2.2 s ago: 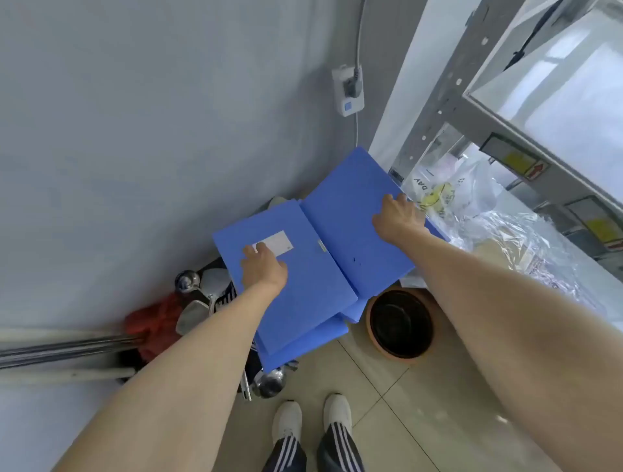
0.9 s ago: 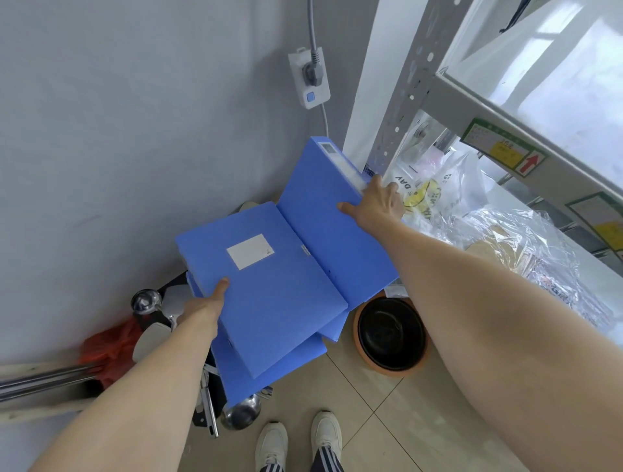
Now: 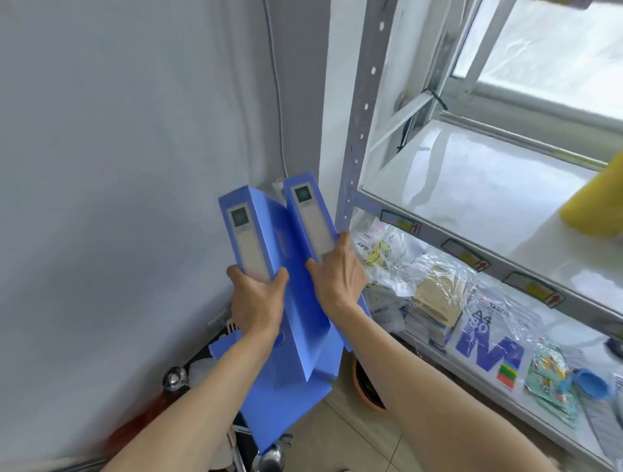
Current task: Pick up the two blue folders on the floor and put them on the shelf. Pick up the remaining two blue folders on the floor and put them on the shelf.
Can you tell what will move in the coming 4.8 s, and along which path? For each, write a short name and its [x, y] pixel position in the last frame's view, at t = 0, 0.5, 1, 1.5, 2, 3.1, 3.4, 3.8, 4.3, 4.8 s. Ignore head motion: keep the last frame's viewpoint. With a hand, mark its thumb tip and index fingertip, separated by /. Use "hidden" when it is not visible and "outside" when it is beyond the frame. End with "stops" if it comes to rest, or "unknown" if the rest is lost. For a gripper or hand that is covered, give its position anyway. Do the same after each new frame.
blue box folder with dark emblem: [274, 277] [364, 160] [423, 134] [435, 118] [450, 112] [445, 115] stops
blue box folder with dark emblem: [319, 243] [452, 154] [511, 125] [501, 124] [501, 111] [490, 121] stops
thin blue folder with red emblem: [277, 411] [277, 411] [277, 411] [277, 411] [277, 411] [277, 411] [277, 411] [277, 411] [257, 377] [261, 373]
thick blue box folder with dark emblem: [273, 365] [273, 365] [273, 365] [273, 365] [273, 365] [273, 365] [273, 365] [273, 365] [260, 332] [267, 328]
left hand: [279, 268]/[249, 272] [391, 194]/[341, 175] [443, 218]/[395, 185] [450, 167]/[418, 141] [462, 137]/[433, 113] [356, 202]/[348, 191] [268, 315]/[262, 313] [246, 396]/[226, 407] [258, 379]/[248, 388] [260, 379]/[248, 388]
right hand: [313, 258]/[338, 240] [399, 208]/[483, 179] [454, 174]/[523, 155] [453, 170]/[506, 156] [459, 137]/[509, 131] [392, 236]/[408, 228] [312, 311]/[321, 294] [295, 369]/[281, 334] [300, 364]/[284, 332] [317, 357]/[299, 333]

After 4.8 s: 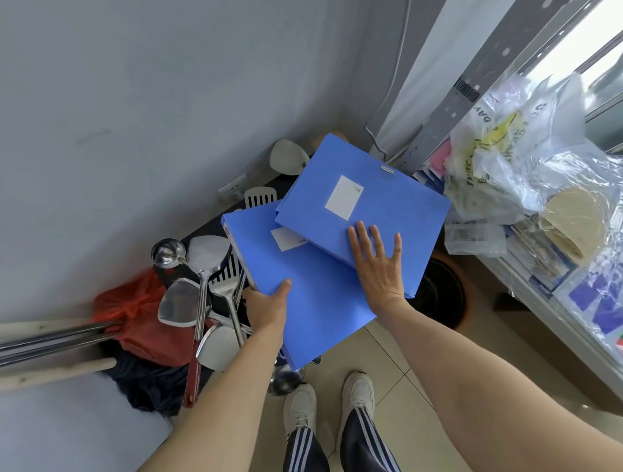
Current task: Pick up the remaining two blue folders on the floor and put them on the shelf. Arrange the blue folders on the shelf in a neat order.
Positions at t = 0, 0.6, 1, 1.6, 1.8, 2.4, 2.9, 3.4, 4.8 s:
thin blue folder with red emblem: [304, 285] [308, 279] [318, 248] [485, 107] hidden hidden hidden hidden hidden
thick blue box folder with dark emblem: [365, 212] [377, 206] [377, 180] [514, 32] outside hidden hidden hidden hidden
left hand: [290, 280]/[270, 287] [299, 275]/[270, 282] [306, 248]/[285, 248] [429, 184]/[381, 157] outside unknown
right hand: [374, 267]/[356, 229] [393, 278]/[380, 229] [398, 241]/[400, 202] [481, 194]/[566, 160] outside unknown

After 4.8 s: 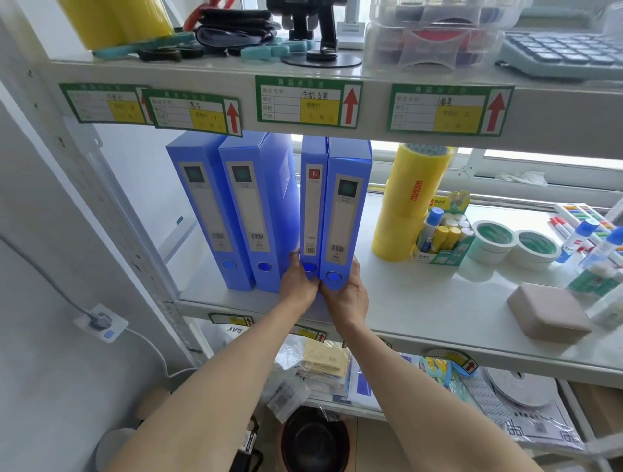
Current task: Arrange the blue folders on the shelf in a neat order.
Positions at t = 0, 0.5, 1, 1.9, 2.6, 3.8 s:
blue box folder with dark emblem: [210, 211] [210, 211] [216, 211] [236, 208] [244, 210] [230, 210]
blue box folder with dark emblem: [258, 211] [258, 211] [258, 210] [277, 210] [283, 211] [273, 211]
left hand: [316, 270]/[300, 247] [295, 278]/[282, 268] [235, 270]/[217, 238] [265, 259]/[247, 235] [274, 263]/[256, 239] [266, 270]/[255, 243]
right hand: [318, 274]/[345, 253] [322, 288]/[355, 275] [261, 270]/[287, 252] [323, 291]/[337, 296] [325, 284]/[331, 254] [314, 287]/[343, 259]

